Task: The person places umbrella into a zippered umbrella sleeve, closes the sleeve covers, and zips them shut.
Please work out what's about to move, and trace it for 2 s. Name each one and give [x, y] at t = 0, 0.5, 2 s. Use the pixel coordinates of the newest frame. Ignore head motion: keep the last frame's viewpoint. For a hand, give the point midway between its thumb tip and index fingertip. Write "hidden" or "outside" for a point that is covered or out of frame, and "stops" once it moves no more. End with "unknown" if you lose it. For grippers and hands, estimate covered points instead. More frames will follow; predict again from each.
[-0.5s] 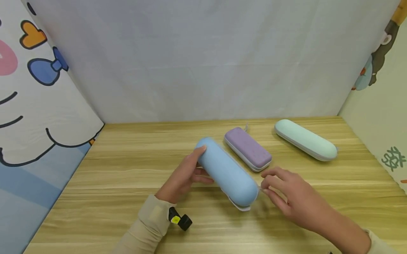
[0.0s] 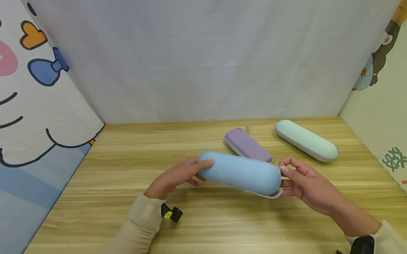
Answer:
light blue zippered umbrella case: [240, 173] [246, 187] hidden
left hand: [209, 161] [216, 181] unknown

